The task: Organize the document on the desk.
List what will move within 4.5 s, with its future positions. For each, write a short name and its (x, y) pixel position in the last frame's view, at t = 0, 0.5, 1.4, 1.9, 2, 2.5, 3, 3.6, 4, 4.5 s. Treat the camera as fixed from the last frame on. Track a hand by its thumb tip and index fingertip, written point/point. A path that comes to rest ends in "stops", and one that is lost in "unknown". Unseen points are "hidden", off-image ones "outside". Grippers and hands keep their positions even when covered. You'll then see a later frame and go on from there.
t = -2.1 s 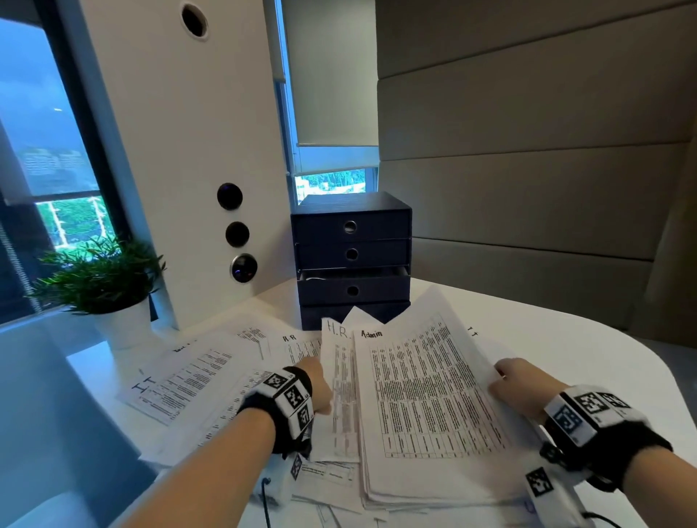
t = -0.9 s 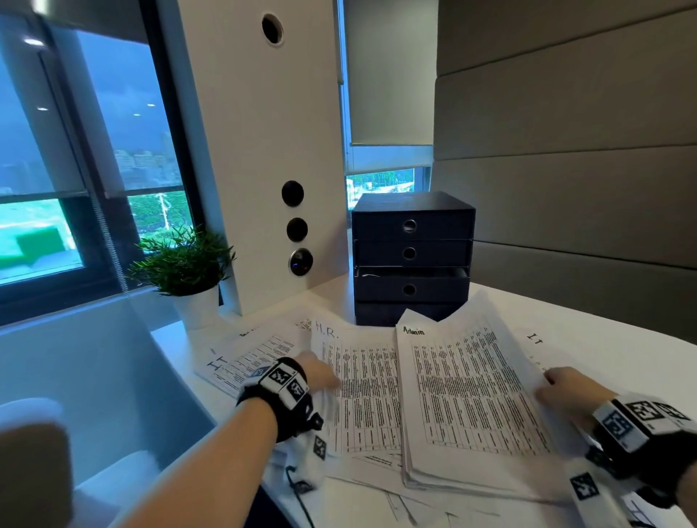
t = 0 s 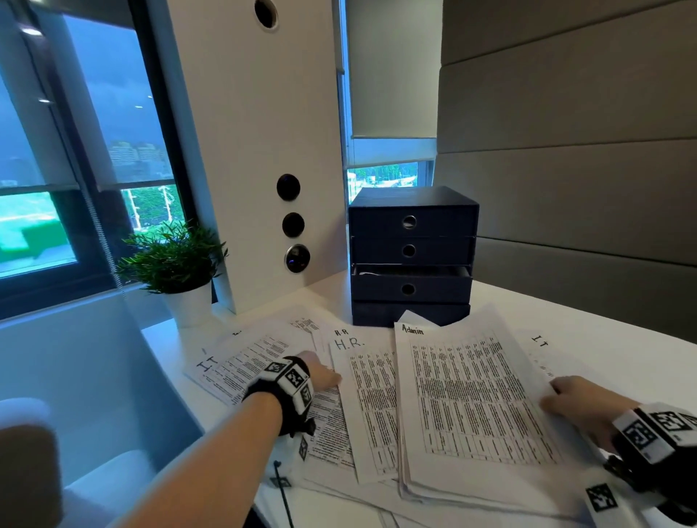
thick stack of printed papers: (479, 408) (477, 425) (465, 432) (462, 429) (469, 429) (464, 428) (467, 499) (422, 497) stops
bunch of printed sheets marked H.R: (325, 419) (312, 435) (305, 387) (296, 386) (289, 367) (242, 229) (400, 318) (408, 358) (412, 363) (402, 373)
left hand: (343, 379)/(317, 377) (264, 509)/(308, 420) (269, 367)/(227, 359) (257, 388)/(243, 382) (235, 354)/(218, 352) (159, 240)/(139, 233) (318, 319)/(308, 331) (342, 341)/(326, 336) (322, 313)/(316, 336) (325, 333)/(304, 350)
right hand: (548, 407)/(542, 411) (551, 402)/(547, 401) (548, 425)/(538, 424) (541, 421)/(531, 416) (546, 420)/(534, 410) (538, 411)/(528, 377) (530, 350)/(507, 369) (507, 390)/(513, 401) (507, 390)/(523, 411) (503, 393)/(525, 414)

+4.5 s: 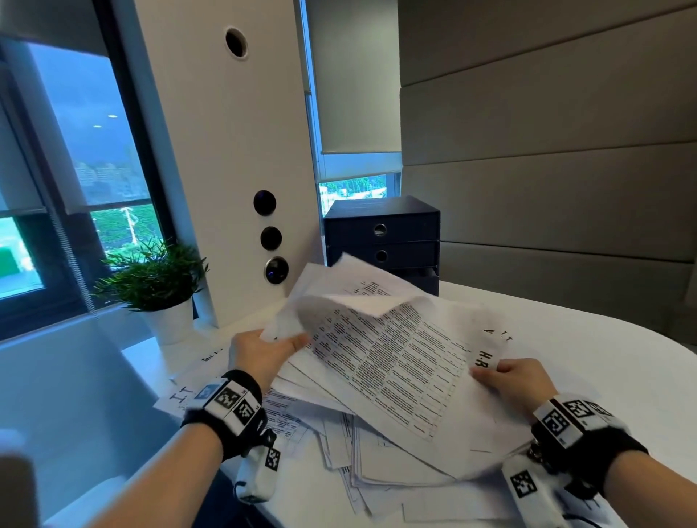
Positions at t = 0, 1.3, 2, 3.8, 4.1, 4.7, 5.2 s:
thick stack of printed papers: (392, 462) hidden (463, 452) (436, 445) (478, 391) (472, 391) (405, 280)
bunch of printed sheets marked H.R: (381, 365) (420, 406) (377, 391) (433, 288) (394, 365) (393, 372) (408, 279)
left hand: (310, 332)/(291, 350) (433, 318)/(446, 327) (385, 308)/(399, 313) (321, 253)/(309, 236) (315, 300)/(303, 283) (345, 343)/(343, 327) (355, 264)/(339, 263)
right hand: (470, 374)/(488, 389) (480, 362)/(471, 365) (475, 378)/(478, 353) (508, 365)/(505, 363) (486, 375)/(467, 356) (463, 358)/(446, 353) (456, 305)/(462, 294)

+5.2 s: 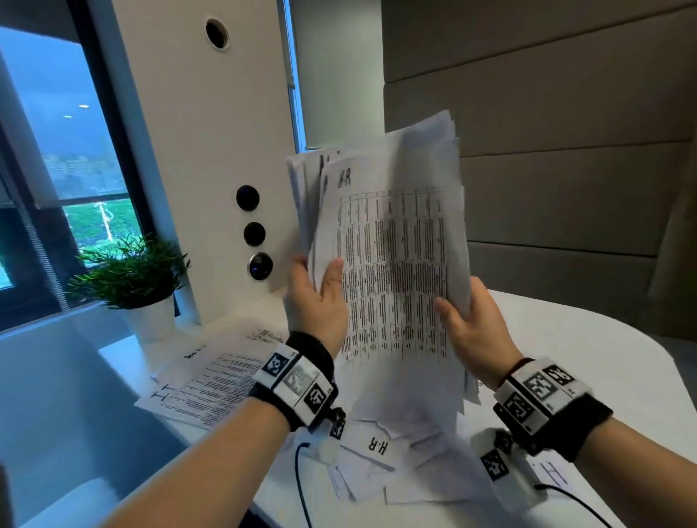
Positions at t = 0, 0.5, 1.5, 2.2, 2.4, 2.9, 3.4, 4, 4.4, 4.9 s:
thick stack of printed papers: (387, 272) (391, 306) (341, 376) (342, 381) (345, 376) (351, 345) (404, 308) (333, 347) (246, 292) (237, 286)
bunch of printed sheets marked H.R: (390, 272) (389, 306) (341, 376) (342, 381) (345, 376) (351, 345) hidden hidden hidden hidden
bunch of sheets marked IT and Task List: (212, 381) (212, 381) (221, 392) (236, 341) (201, 320) (234, 293) (337, 340) (314, 350) (231, 297) (225, 292)
single sheet with printed table: hidden hidden hidden hidden hidden hidden hidden (408, 379) (368, 370) (364, 368)
left hand: (338, 258)/(323, 257) (348, 335)/(340, 319) (217, 390)/(179, 399) (222, 351)/(217, 355) (166, 332)/(159, 329) (210, 310)/(195, 306) (307, 332)/(294, 327) (268, 333)/(256, 335) (198, 306)/(185, 310) (203, 317)/(187, 308)
right hand: (437, 297)/(442, 286) (425, 348)/(428, 324) (389, 354)/(380, 349) (384, 372)/(379, 357) (389, 372)/(385, 356) (370, 350)/(386, 329) (404, 328)/(393, 325) (420, 407)/(446, 379) (401, 397)/(434, 383) (426, 387)/(434, 386)

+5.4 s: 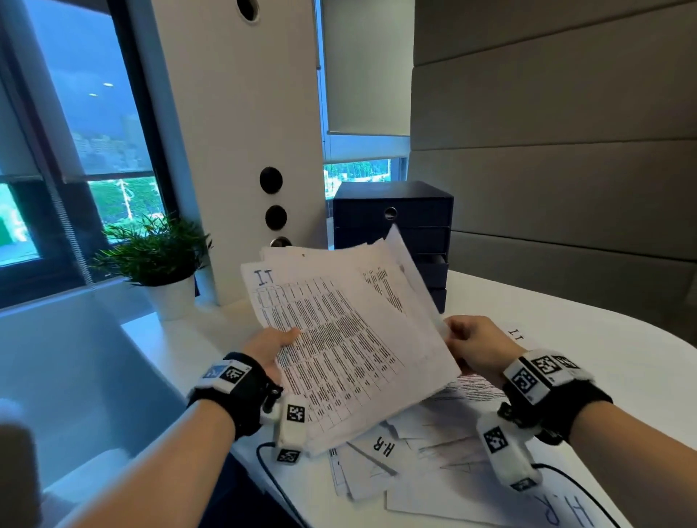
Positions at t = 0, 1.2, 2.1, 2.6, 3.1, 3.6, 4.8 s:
thick stack of printed papers: (354, 332) (363, 337) (366, 280) (388, 265) (385, 289) (402, 294) (461, 277)
bunch of sheets marked IT and Task List: (343, 343) (347, 342) (339, 280) (377, 265) (382, 294) (399, 299) (456, 283)
small bunch of loose H.R sheets: (370, 455) (370, 455) (370, 455) (370, 455) (370, 455) (370, 455) (356, 404)
left hand: (312, 335)/(290, 343) (315, 327)/(289, 334) (303, 263)/(281, 249) (351, 260)/(312, 231) (347, 307)/(334, 295) (349, 366)/(331, 355) (301, 347)/(302, 341)
right hand: (441, 346)/(432, 344) (424, 361)/(415, 346) (419, 305)/(415, 290) (427, 265)/(450, 237) (405, 327)/(412, 313) (440, 317)/(447, 307) (495, 313)/(496, 310)

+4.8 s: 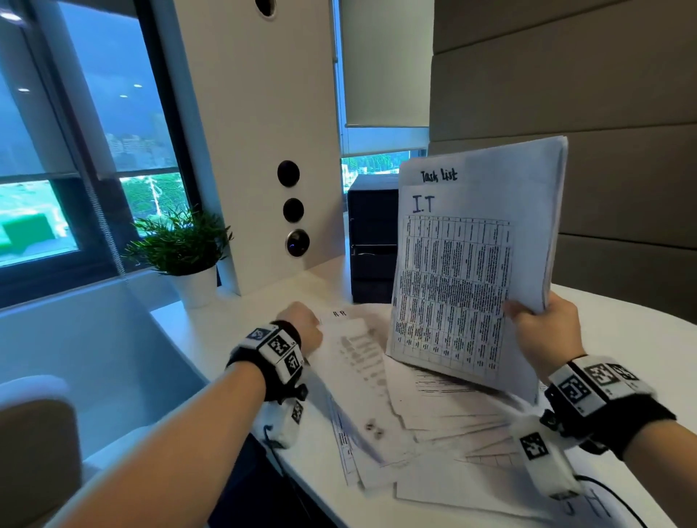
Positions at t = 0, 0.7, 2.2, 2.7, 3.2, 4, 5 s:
thick stack of printed papers: (474, 267) (374, 312) (392, 351) (388, 323) (399, 335) (423, 272) (423, 278)
bunch of sheets marked IT and Task List: (468, 272) (394, 306) (392, 351) (388, 327) (399, 339) hidden hidden
small bunch of loose H.R sheets: (365, 386) (294, 296) (299, 366) (346, 398) (339, 276) (294, 186) (344, 176)
left hand: (315, 334)/(316, 328) (339, 234)/(342, 219) (310, 298)/(314, 294) (309, 322)/(314, 331) (330, 320)/(328, 331) (251, 206)/(244, 202) (284, 204)/(315, 207)
right hand: (508, 302)/(509, 300) (411, 274)/(405, 270) (391, 291)/(380, 276) (414, 290)/(412, 294) (428, 291)/(423, 295) (436, 183)/(418, 173) unknown

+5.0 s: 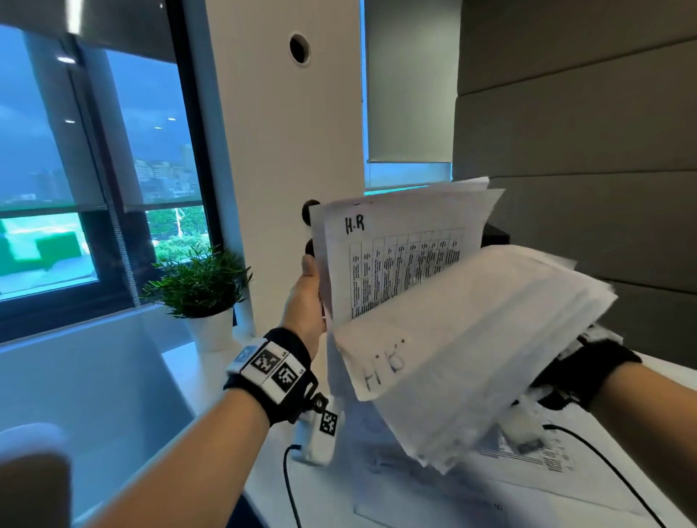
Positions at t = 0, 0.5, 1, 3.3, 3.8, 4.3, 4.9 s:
thick stack of printed papers: (472, 352) (473, 358) (449, 360) (605, 356) (678, 292) outside (689, 327)
small bunch of loose H.R sheets: (397, 250) (432, 293) (442, 410) hidden hidden hidden hidden
printed sheet marked IT: (539, 457) (539, 457) (539, 457) (539, 457) (531, 421) (538, 411) (521, 394)
left hand: (313, 257)/(345, 260) (367, 313)/(393, 314) (393, 363)/(391, 347) (441, 492)/(423, 426) (490, 417)/(486, 364) (495, 413)/(486, 380) (447, 329)/(457, 335)

